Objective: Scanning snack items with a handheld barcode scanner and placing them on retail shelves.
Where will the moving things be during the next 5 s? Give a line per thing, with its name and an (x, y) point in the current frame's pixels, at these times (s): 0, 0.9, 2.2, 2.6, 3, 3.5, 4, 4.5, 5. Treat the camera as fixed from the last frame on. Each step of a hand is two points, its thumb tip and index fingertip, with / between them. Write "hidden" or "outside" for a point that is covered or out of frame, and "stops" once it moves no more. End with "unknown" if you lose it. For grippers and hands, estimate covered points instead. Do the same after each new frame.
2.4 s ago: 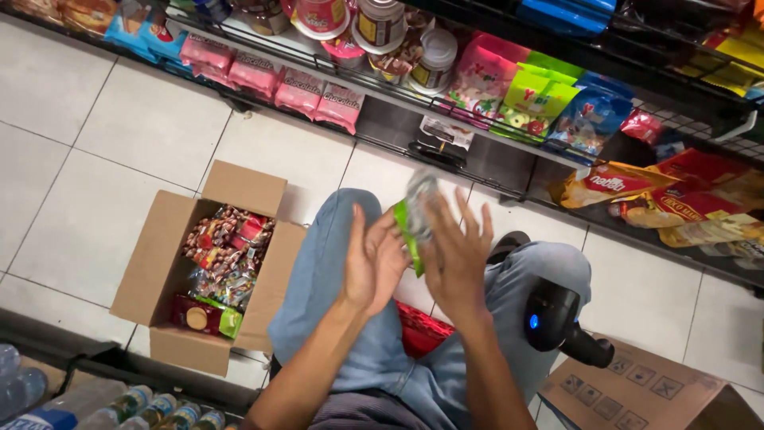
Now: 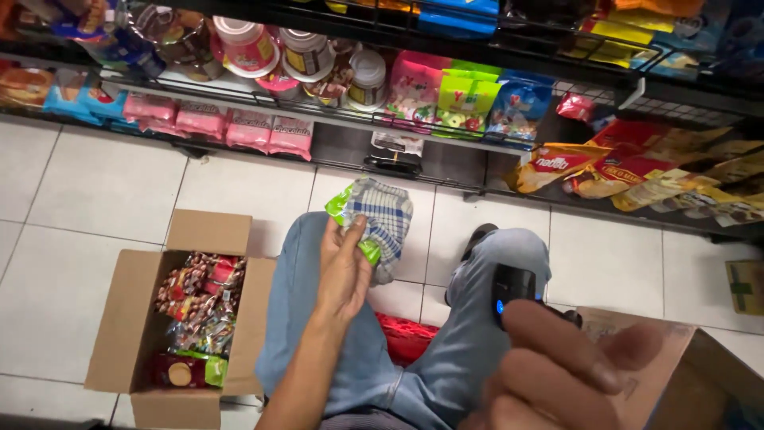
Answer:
green snack packet: (352, 221) (353, 224) (356, 222) (346, 221) (352, 218) (356, 203) (355, 208) (357, 193) (354, 185)
checkered cloth: (384, 222) (383, 228) (386, 226) (377, 226) (380, 222) (368, 220) (368, 235) (382, 226) (381, 222)
left hand: (362, 217)/(356, 195) (364, 222)/(360, 202) (367, 220)/(363, 201) (357, 221)/(353, 200) (357, 221)/(359, 199) (334, 222)/(356, 203) (357, 227)/(358, 206) (362, 210)/(364, 188) (360, 206)/(363, 186)
right hand: (636, 356)/(599, 392) (589, 335)/(573, 379) unknown

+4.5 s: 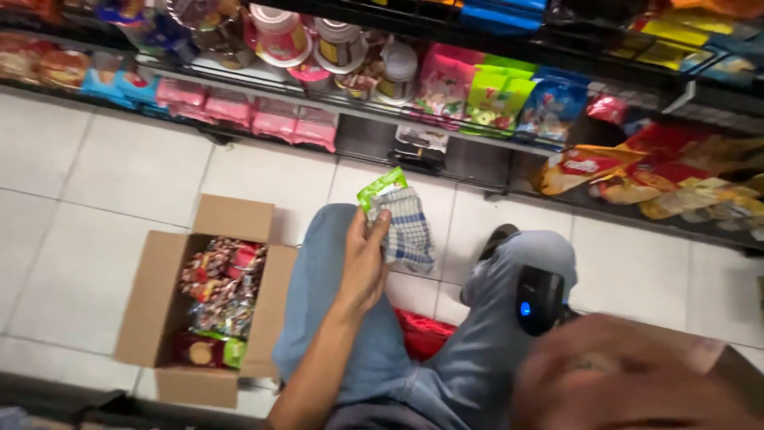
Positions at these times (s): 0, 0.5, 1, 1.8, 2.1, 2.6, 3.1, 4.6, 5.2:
green snack packet: (383, 195) (381, 187) (384, 188) (394, 208) (368, 214) (379, 207) (375, 206) (362, 205) (325, 196)
checkered cloth: (406, 229) (406, 226) (408, 227) (398, 223) (418, 241) (387, 238) (380, 238) (378, 244) (358, 285)
left hand: (387, 212)/(390, 190) (386, 209)/(390, 188) (388, 210)/(392, 191) (368, 213)/(391, 194) (351, 206)/(362, 187) (377, 214)/(390, 185) (354, 211)/(392, 187) (336, 204)/(378, 179) (277, 187)/(336, 157)
right hand: outside/(532, 429) (574, 400)/(544, 394) (485, 248)/(476, 206) (398, 238)/(387, 200) (427, 242)/(421, 217) (395, 255)/(390, 219) (388, 259)/(375, 225) (385, 266)/(370, 237) (318, 350)/(304, 333)

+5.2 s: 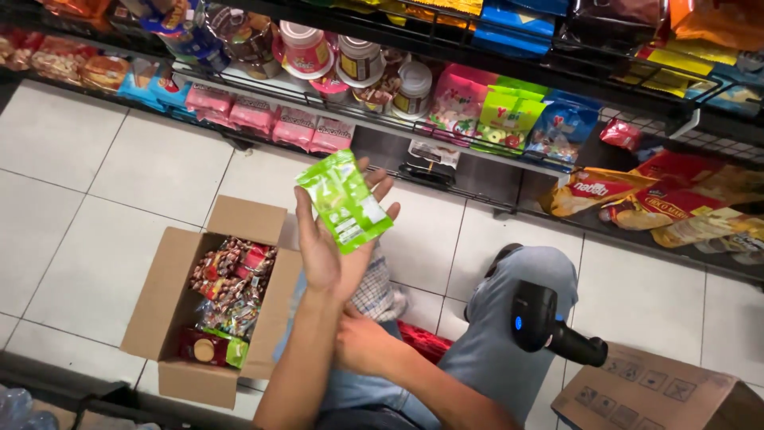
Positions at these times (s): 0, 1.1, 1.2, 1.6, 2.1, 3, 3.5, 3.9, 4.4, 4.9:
green snack packet: (344, 201) (415, 196) (413, 198) (410, 201) (410, 200) (378, 166) (462, 134) (659, 185) hidden hidden
checkered cloth: (374, 290) (364, 304) stops
black handheld barcode scanner: (548, 325) (506, 301) (476, 297) (458, 302) (452, 299) (549, 319) (566, 370) stops
left hand: (299, 190)/(357, 163) (378, 173)/(437, 164) (377, 176)/(432, 164) (374, 179)/(429, 168) (374, 179)/(429, 169) (358, 163)/(381, 131) (468, 144)/(440, 91) (627, 199)/(631, 111) outside outside
right hand: (332, 352)/(319, 334) (495, 342)/(494, 327) (473, 339)/(473, 326) (454, 340)/(456, 321) (451, 336)/(454, 319) (536, 343)/(560, 299) (571, 320)/(598, 269) (641, 169)/(680, 123) unknown

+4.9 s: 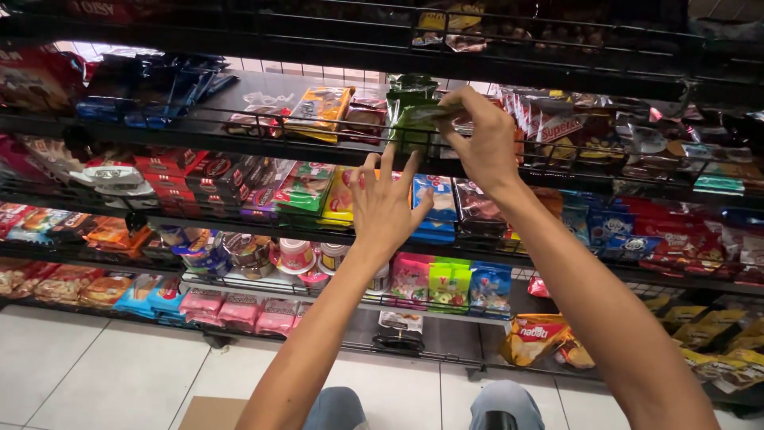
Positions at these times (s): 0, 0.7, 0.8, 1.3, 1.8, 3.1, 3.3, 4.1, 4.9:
green snack packet: (430, 113) (421, 110) (421, 111) (419, 120) (417, 123) (401, 128) (401, 128) hidden hidden
left hand: (429, 192)/(415, 153) (432, 190)/(415, 151) (425, 193)/(411, 155) (392, 126)/(377, 108) (409, 91)/(388, 101) (359, 159)/(348, 135) (318, 246)/(313, 221) outside outside
right hand: (437, 121)/(444, 104) (436, 110)/(443, 91) (436, 111)/(443, 91) (439, 127)/(456, 104) (443, 125)/(447, 95) (422, 168)/(426, 150) (378, 280)/(381, 250) outside outside/(347, 418)

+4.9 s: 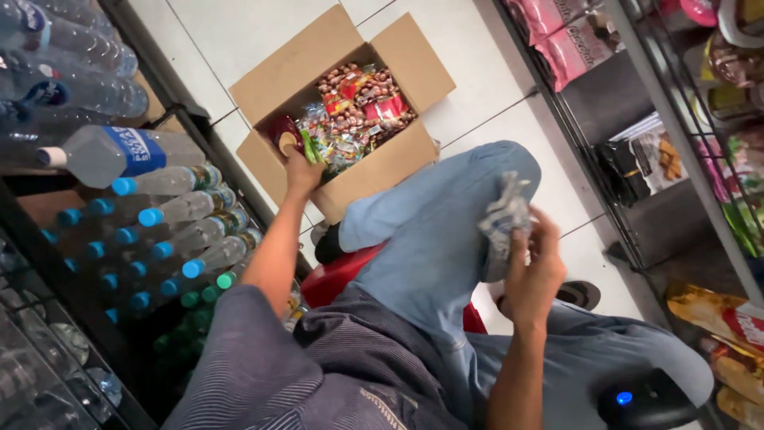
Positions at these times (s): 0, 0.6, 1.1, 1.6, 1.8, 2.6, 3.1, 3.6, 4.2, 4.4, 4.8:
green snack packet: (308, 147) (519, 175) (613, 261) (599, 243) (611, 237) (597, 247) (603, 244) (569, 215) (584, 202) (633, 220) (647, 243)
checkered cloth: (506, 222) (628, 269) (640, 265) (652, 268) (631, 256) (636, 271) (637, 280) (629, 280) (626, 313) (661, 327) (692, 349)
left hand: (323, 164)/(294, 149) (511, 187)/(518, 154) (583, 245)/(599, 248) (584, 205)/(602, 222) (588, 203)/(599, 217) (594, 233)/(598, 222) (598, 265)/(607, 234) (566, 210)/(570, 213) (596, 198)/(589, 208) (613, 233)/(618, 235) (638, 260)/(664, 250)
right hand: (516, 231)/(530, 212) (613, 289)/(635, 273) (591, 282)/(631, 258) (587, 277)/(623, 252) (572, 274)/(611, 246) (589, 276)/(621, 250) (579, 280)/(614, 261) (582, 274)/(622, 263) (578, 285)/(621, 278) (599, 291)/(647, 285) (626, 307)/(674, 294)

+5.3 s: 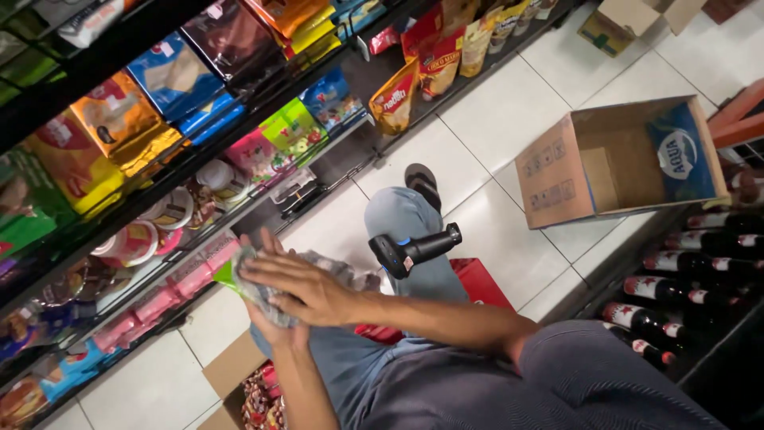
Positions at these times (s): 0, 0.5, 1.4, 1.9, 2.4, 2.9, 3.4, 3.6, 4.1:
green snack packet: (232, 274) (226, 273) (227, 266) (220, 253) (223, 274) (162, 346) (225, 261) (232, 250) (249, 249)
checkered cloth: (269, 287) (264, 294) (255, 282) (245, 296) (263, 302) (287, 374) stops
black handheld barcode scanner: (408, 251) (408, 251) (408, 251) (408, 251) (408, 251) (408, 251) (393, 250) (394, 255) (334, 264)
left hand: (244, 279)/(246, 240) (238, 279)/(234, 241) (240, 265)/(241, 223) (227, 260)/(229, 218) (207, 276)/(214, 230) (135, 359)/(144, 300) (226, 279)/(214, 260) (238, 263)/(223, 253) (251, 262)/(238, 243)
right hand: (272, 303)/(248, 273) (267, 317)/(241, 284) (263, 299)/(238, 262) (254, 308)/(227, 273) (272, 309)/(247, 300) (319, 414)/(290, 400) (404, 273)/(392, 226) (402, 281)/(395, 234) (348, 283)/(334, 252)

